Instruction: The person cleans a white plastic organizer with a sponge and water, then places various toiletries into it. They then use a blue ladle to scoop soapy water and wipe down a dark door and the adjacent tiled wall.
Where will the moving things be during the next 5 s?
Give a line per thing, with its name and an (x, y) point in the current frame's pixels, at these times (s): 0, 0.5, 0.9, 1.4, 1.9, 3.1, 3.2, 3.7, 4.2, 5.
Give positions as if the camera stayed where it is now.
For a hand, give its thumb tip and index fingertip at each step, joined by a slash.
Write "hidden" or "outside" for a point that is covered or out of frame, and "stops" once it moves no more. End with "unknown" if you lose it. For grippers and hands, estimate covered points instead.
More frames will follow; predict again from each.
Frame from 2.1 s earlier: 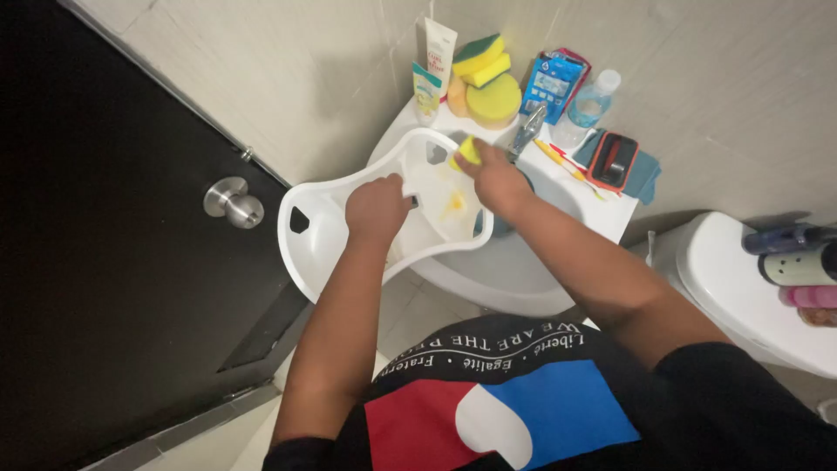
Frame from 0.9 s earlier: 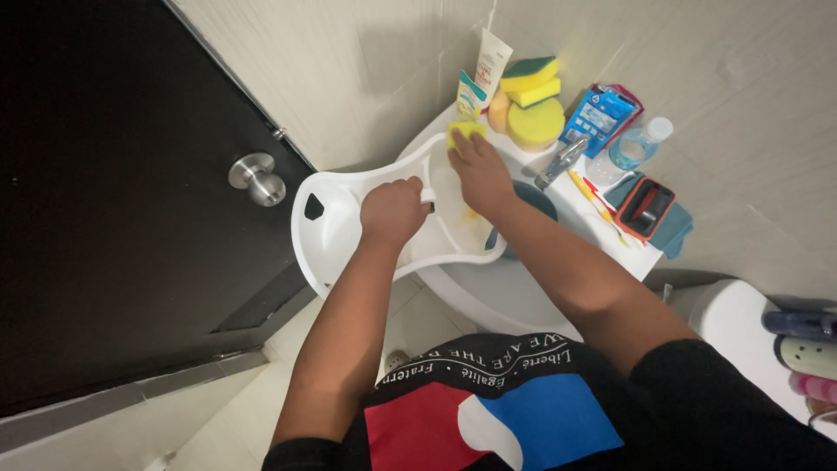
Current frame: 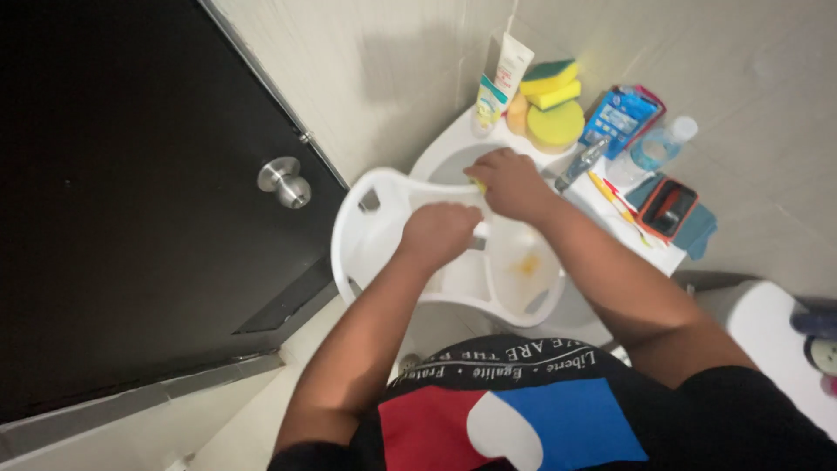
white plastic organizer caddy: (447, 246) (464, 204) (451, 217) (461, 231) (465, 227) (464, 223) (465, 224) (459, 222) (457, 218) (453, 216)
yellow sponge with green scouring side: (479, 184) (526, 189) (511, 237) (537, 226) (533, 246) (532, 249) (533, 220) (499, 195) (493, 204) (532, 217)
left hand: (472, 234)/(467, 225) (454, 184)/(466, 168) (470, 173)/(452, 157) (485, 214)/(475, 192) (485, 212)/(474, 191) (488, 212)/(472, 205) (489, 214)/(471, 208) (487, 217)/(467, 205) (480, 213)/(457, 207) (465, 203)/(444, 209)
right hand: (489, 188)/(470, 174) (514, 210)/(526, 186) (486, 251)/(508, 232) (532, 232)/(538, 206) (543, 260)/(531, 242) (553, 267)/(534, 243) (547, 242)/(538, 219) (507, 225)/(499, 206) (500, 212)/(501, 204) (529, 233)/(529, 234)

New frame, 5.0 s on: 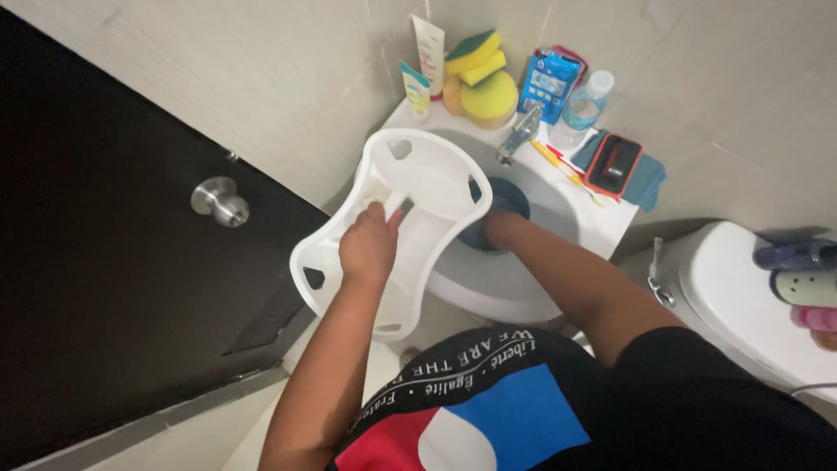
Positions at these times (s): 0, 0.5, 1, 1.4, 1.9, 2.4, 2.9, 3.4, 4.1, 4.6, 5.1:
yellow sponge with green scouring side: (472, 214) (498, 221) (447, 161) (450, 160) (448, 175) (447, 189) (432, 201) (439, 209) (444, 222) (436, 203) hidden
right hand: (485, 227)/(486, 227) (499, 214)/(486, 214) (455, 166)/(441, 136) (448, 143)/(437, 156) (437, 213)/(437, 213) (428, 213)/(422, 203) (442, 206)/(448, 202) (451, 217)/(453, 217) (445, 215)/(449, 208) (442, 212)/(446, 205) (440, 218)/(443, 218)

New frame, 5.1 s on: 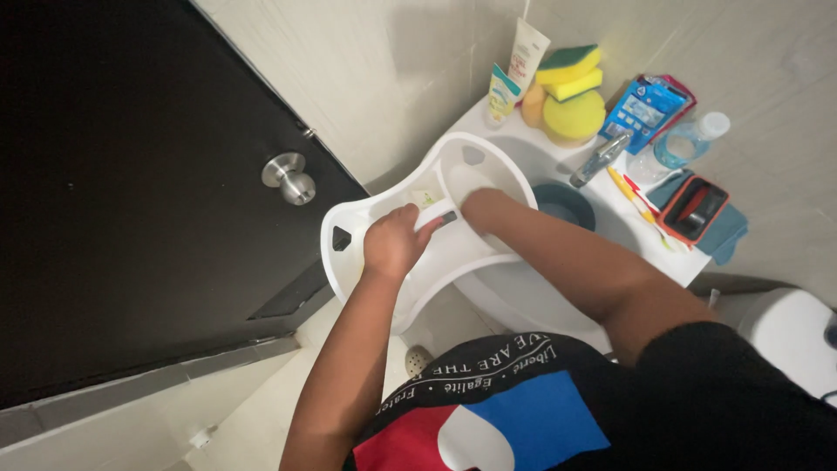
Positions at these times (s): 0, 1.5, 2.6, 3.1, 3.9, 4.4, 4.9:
white plastic organizer caddy: (424, 228) (430, 246) (453, 224) (465, 207) (459, 203) stops
left hand: (439, 224)/(413, 227) (442, 224)/(424, 212) (440, 209)/(439, 217) (469, 214)/(483, 214) (461, 196)/(453, 180) (454, 196)/(451, 182) (451, 196)/(450, 183)
right hand: (474, 223)/(477, 224) (532, 234)/(528, 213) (543, 244)/(537, 222) (555, 250)/(549, 233) (570, 272)/(564, 260) (533, 239)/(532, 234) (530, 238)/(532, 240)

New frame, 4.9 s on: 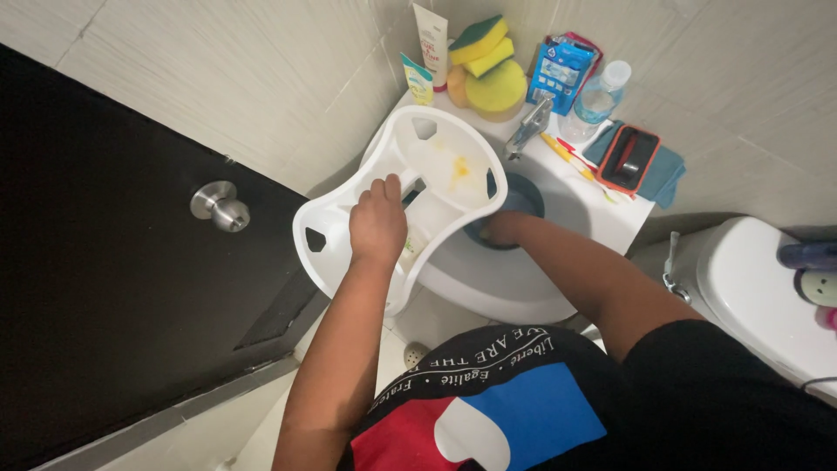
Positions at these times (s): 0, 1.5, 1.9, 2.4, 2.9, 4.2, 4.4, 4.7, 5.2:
yellow sponge with green scouring side: hidden (496, 247) (490, 225) (499, 219) (510, 213) (408, 204) (395, 179) (430, 173) (454, 195)
left hand: (390, 202)/(389, 189) (398, 203)/(387, 192) (399, 203)/(388, 196) (399, 202)/(390, 197) (408, 200)/(396, 187) (400, 212)/(391, 203) (404, 217)/(394, 204) (401, 209)/(395, 206) (403, 204)/(396, 206)
right hand: (486, 231)/(489, 232) (495, 254)/(477, 242) (491, 228)/(489, 219) (489, 239)/(487, 234) (483, 210)/(488, 189) (416, 215)/(400, 189) (396, 193)/(388, 178) (437, 187)/(421, 163) (460, 206)/(449, 192)

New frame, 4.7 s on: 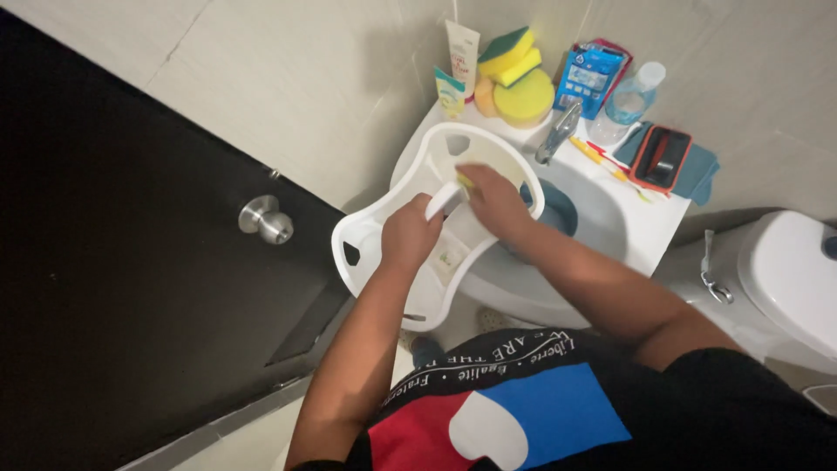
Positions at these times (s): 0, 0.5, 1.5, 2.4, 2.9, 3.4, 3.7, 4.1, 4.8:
white plastic organizer caddy: (433, 224) (435, 221) (438, 223) (442, 219) (438, 222) (436, 223) (437, 220) (453, 213) (449, 214)
yellow sponge with green scouring side: (466, 179) (487, 201) (458, 180) (449, 195) (456, 179) (525, 155) (557, 198) hidden hidden
right hand: (473, 193)/(457, 169) (492, 213)/(480, 199) (448, 199)/(448, 168) (433, 223)/(428, 193) (440, 196)/(443, 168) (504, 166)/(506, 146) (541, 212)/(545, 194) (525, 217)/(526, 188) (520, 206)/(521, 205)

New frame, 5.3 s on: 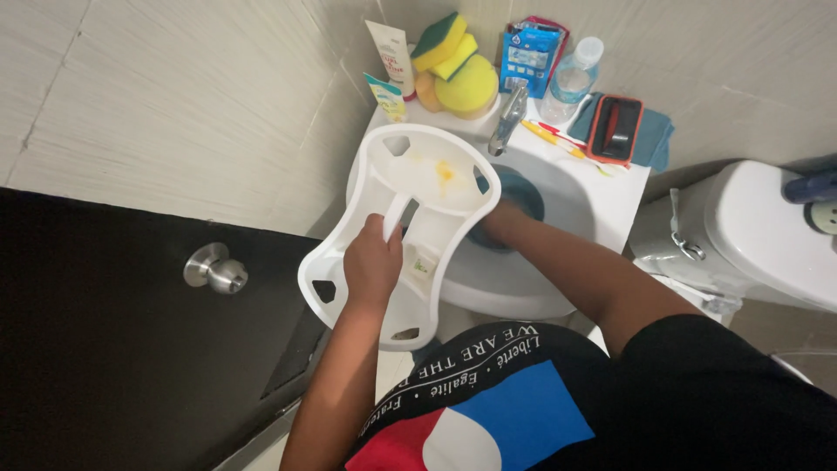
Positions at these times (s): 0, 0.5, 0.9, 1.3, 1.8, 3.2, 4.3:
white plastic organizer caddy: (398, 235) (399, 235) (398, 240) (398, 247) (402, 237) (514, 237) (505, 242)
orange and black scrub brush: (615, 128) (615, 128) (615, 128) (615, 128) (615, 128) (614, 142) (563, 215)
left hand: (396, 227)/(387, 233) (400, 226)/(391, 230) (399, 228)/(391, 232) (406, 232)/(394, 231) (422, 233)/(401, 223) (509, 218)/(499, 211) (501, 225)/(494, 228)
right hand: (492, 218)/(493, 215) (492, 242)/(486, 224) (512, 213)/(501, 202) (472, 212)/(467, 191) (469, 220)/(462, 208) (616, 142)/(599, 129) (561, 225)/(543, 218)

